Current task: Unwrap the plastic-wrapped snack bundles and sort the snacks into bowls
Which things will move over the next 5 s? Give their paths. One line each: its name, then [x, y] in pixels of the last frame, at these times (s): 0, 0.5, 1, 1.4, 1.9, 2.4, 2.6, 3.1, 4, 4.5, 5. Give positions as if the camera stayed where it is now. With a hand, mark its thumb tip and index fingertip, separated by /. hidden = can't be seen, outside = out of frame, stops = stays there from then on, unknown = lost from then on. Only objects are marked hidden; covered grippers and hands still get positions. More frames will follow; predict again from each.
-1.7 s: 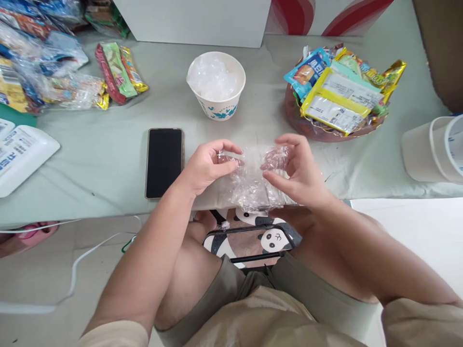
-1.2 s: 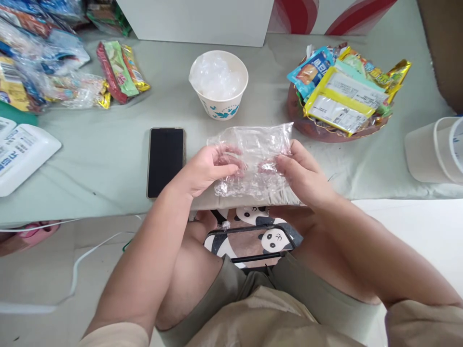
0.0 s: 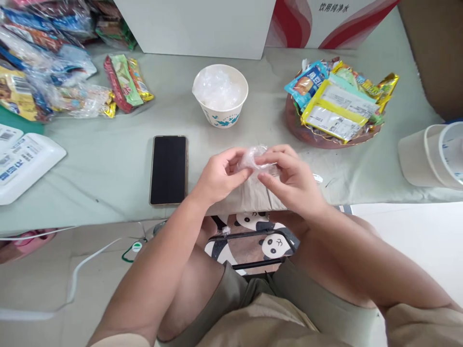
clear plastic wrap: [256, 160] [203, 27] [208, 101] [198, 93] [237, 92] [305, 55] [354, 40] [430, 17] outside outside hidden
white paper bowl with blue print: [221, 95] [221, 95] [218, 107] [212, 108] [229, 103] [284, 67] [329, 56] [401, 39] hidden hidden hidden
brown bowl filled with snack packets: [336, 106] [336, 106] [336, 106] [336, 106] [336, 106] [356, 114] [387, 114] [407, 95] [407, 49] [404, 36] [401, 20]
left hand: [259, 172]/[257, 159] [214, 140]/[211, 133] [209, 134]/[203, 122] [218, 136]/[212, 112] [229, 130]/[224, 110] [281, 87]/[277, 77] [319, 76]/[319, 66] [403, 31]/[412, 16] [346, 112]/[346, 117] [309, 144]/[312, 149] [182, 110]/[185, 110]
right hand: [256, 172]/[256, 162] [236, 54]/[232, 38] [217, 113]/[219, 106] [222, 122]/[220, 121] [344, 160]/[358, 145] [349, 157]/[351, 161] [365, 164]/[366, 170] [368, 150]/[373, 156] [382, 81]/[390, 81] unknown

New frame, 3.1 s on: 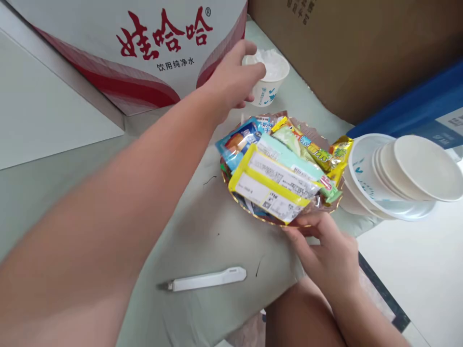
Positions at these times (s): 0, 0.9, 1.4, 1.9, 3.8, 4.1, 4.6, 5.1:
clear plastic wrap: [269, 65] [209, 30] [209, 30] hidden hidden hidden hidden hidden
brown bowl filled with snack packets: [281, 172] [277, 88] [263, 83] [245, 78] stops
clear plastic bowl: hidden hidden hidden hidden hidden hidden outside [143, 190]
left hand: [259, 77]/[260, 60] [144, 320]/[149, 328] outside unknown
right hand: [287, 223]/[296, 228] [279, 114]/[288, 110] unknown

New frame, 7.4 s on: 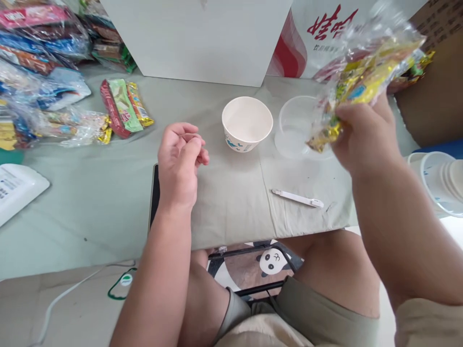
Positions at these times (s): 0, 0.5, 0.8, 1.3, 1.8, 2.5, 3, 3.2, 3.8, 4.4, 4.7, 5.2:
bundle of yellow snack bars: [362, 87] [265, 187] [266, 180] [255, 176] [252, 176] [228, 166] [242, 180] [253, 184] [250, 185] [254, 199] [245, 208] [252, 197]
clear plastic wrap: [367, 69] [270, 194] [273, 182] [264, 182] [260, 178] [234, 173] [248, 189] [260, 192] [263, 212] [257, 210] [253, 208] [186, 175]
white utility knife: [297, 198] [297, 198] [297, 198] [291, 191] [273, 193] [267, 211] [293, 184] stops
left hand: [201, 135]/[195, 133] [268, 184]/[266, 162] [265, 182]/[260, 160] [261, 199]/[250, 159] [250, 198]/[256, 183] [240, 180]/[222, 166] [246, 182]/[235, 163] [253, 181]/[245, 162] [249, 183]/[241, 158] unknown
right hand: [323, 112]/[329, 88] [263, 190]/[270, 174] [274, 181]/[271, 184] [297, 196]/[296, 194] [266, 189]/[263, 193] [259, 217]/[274, 231] [270, 200]/[270, 180] [266, 204]/[261, 206] [264, 201]/[266, 171] [276, 191]/[239, 189] [270, 205]/[231, 198] [255, 195]/[247, 189]

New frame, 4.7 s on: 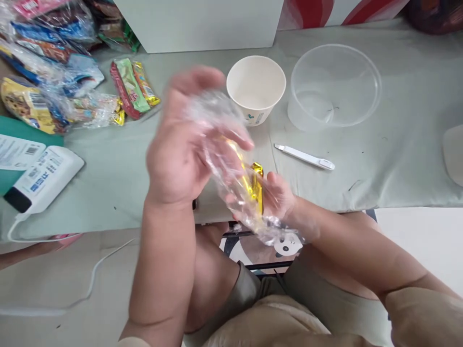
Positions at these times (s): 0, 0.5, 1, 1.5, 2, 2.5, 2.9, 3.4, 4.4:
bundle of yellow snack bars: [250, 183] [259, 173] [263, 51] [264, 89] [264, 89] [264, 89] [264, 89] [264, 90] [326, 3]
clear plastic wrap: [235, 164] [178, 142] [189, 157] [242, 181] [274, 168] [271, 158] [270, 154] [256, 172] [245, 173]
left hand: [222, 115]/[219, 91] [114, 100]/[94, 73] [132, 103]/[129, 91] [244, 139]/[261, 142] [256, 159]/[248, 143] [234, 152]/[228, 144] [225, 148]/[224, 149] [221, 133]/[219, 134] [217, 127]/[215, 131]
right hand: [270, 173]/[232, 171] [256, 166]/[250, 162] outside [256, 201]/[261, 149] [302, 145]/[302, 141] [331, 145]/[325, 137] [311, 147]/[320, 122] [266, 97]/[266, 87] [337, 1]/[338, 13]

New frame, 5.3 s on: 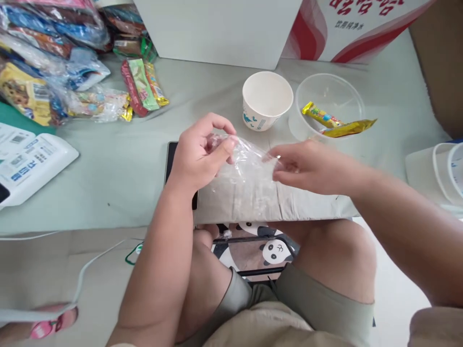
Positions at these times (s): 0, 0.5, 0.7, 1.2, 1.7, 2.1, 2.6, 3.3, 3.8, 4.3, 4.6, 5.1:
clear plastic wrap: [247, 173] [240, 196] [247, 195] [268, 155] [259, 161] [257, 169] [268, 162] [257, 155] hidden hidden hidden hidden
wrapped bundle of red, green and yellow snacks: [144, 86] [144, 86] [144, 86] [144, 86] [144, 86] [144, 86] [144, 86] [144, 86] [144, 86] [144, 86] [152, 85] [196, 138]
left hand: [241, 141]/[232, 140] [255, 162]/[236, 174] [251, 157]/[245, 157] [263, 165]/[251, 123] [242, 164]/[248, 164] [247, 160]/[238, 140] [269, 172]/[263, 171] [255, 153]/[243, 152] [222, 140]/[230, 152] [145, 129]/[151, 147] [132, 128]/[138, 146] [208, 150]/[206, 135]
right hand: [271, 177]/[259, 170] [277, 187]/[270, 162] [247, 205]/[253, 206] [281, 157]/[289, 131] [273, 170]/[269, 166] [269, 172]/[274, 159] [270, 177]/[266, 168] [255, 170]/[264, 161] [274, 102]/[268, 92] [129, 92]/[145, 81] [140, 101]/[145, 76] [205, 178]/[195, 130]

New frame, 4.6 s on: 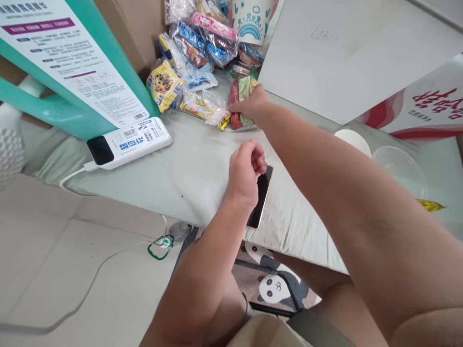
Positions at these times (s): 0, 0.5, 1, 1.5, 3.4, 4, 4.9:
white utility knife: [356, 217] [356, 217] [346, 209] [356, 214] [405, 222] stops
wrapped bundle of red, green and yellow snacks: [243, 101] [312, 168] [317, 192] [329, 196] [304, 188] [329, 219] [334, 204]
left hand: [255, 140]/[256, 156] [348, 189]/[321, 169] [339, 200]/[307, 161] [347, 214]/[325, 164] [326, 187]/[298, 148] [355, 221]/[335, 196] [332, 218]/[341, 190]
right hand: [228, 110]/[243, 93] [302, 203]/[328, 166] [352, 217]/[353, 210] [353, 215]/[335, 223] [337, 245]/[336, 251] [380, 208]/[365, 206] unknown

